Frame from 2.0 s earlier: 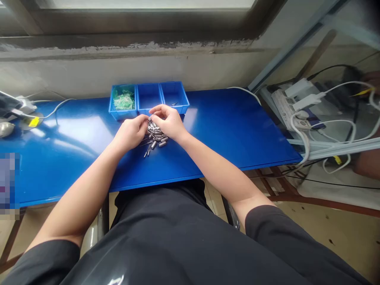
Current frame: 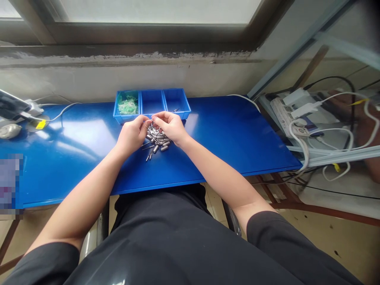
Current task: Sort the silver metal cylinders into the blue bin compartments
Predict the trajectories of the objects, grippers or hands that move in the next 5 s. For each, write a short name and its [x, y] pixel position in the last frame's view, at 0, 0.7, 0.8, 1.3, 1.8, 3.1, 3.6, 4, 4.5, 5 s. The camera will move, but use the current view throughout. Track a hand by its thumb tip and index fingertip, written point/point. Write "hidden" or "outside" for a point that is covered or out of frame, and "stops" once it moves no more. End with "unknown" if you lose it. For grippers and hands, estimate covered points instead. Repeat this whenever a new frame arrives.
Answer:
silver metal cylinder: [151, 120] [151, 119] [152, 119] [166, 109] [153, 111] stops
left hand: [150, 122]/[150, 124] [149, 123]/[150, 124] [149, 122]/[150, 124] [150, 128]/[151, 126] [150, 133]/[150, 131] [138, 126]/[144, 127] [140, 125]/[143, 126] [141, 124]/[143, 126] [141, 123]/[142, 126] [148, 123]/[149, 118]
right hand: [149, 117]/[152, 119] [149, 116]/[153, 119] [149, 116]/[153, 118] [166, 107]/[168, 109] [162, 114]/[161, 111] [141, 147]/[141, 144] [143, 144]/[142, 144] [145, 146]/[142, 145] [145, 143]/[142, 142] [149, 121]/[151, 119]

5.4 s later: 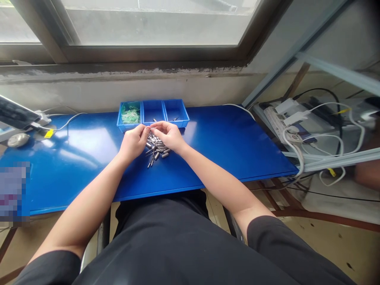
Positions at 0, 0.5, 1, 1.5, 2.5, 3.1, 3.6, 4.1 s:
left hand: [148, 128]/[148, 136] [151, 132]/[152, 128] [150, 131]/[150, 125] [151, 130]/[150, 134] [151, 132]/[152, 129] [151, 131]/[151, 130] [152, 132]/[151, 127] [150, 129]/[149, 134]

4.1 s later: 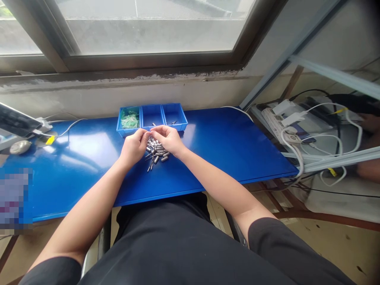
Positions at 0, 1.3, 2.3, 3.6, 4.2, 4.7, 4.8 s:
silver metal cylinder: [150, 132] [149, 130] [150, 132] [149, 114] stops
right hand: [148, 133]/[151, 132] [149, 132]/[149, 133] [150, 130]/[152, 132] [155, 144]/[147, 141] [151, 144]/[145, 145] stops

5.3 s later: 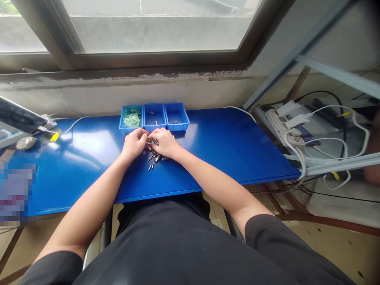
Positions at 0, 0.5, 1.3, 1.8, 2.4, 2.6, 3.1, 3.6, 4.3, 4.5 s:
right hand: [151, 144]/[147, 142] [151, 143]/[148, 139] [154, 136]/[151, 138] stops

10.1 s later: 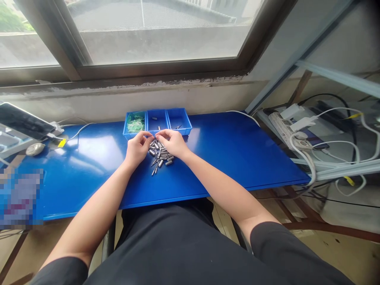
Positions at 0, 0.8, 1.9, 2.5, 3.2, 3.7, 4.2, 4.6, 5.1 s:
silver metal cylinder: [154, 138] [154, 138] [152, 138] [153, 137] [154, 136] [160, 134] [159, 133] [164, 129] [168, 130]
right hand: [156, 137]/[155, 137] [155, 136]/[155, 141] [154, 139]/[153, 139] [154, 139]/[152, 139] [155, 136]/[157, 138] [155, 129]/[160, 141] [156, 130]/[160, 141] [164, 126]/[166, 134] [168, 125]/[167, 130]

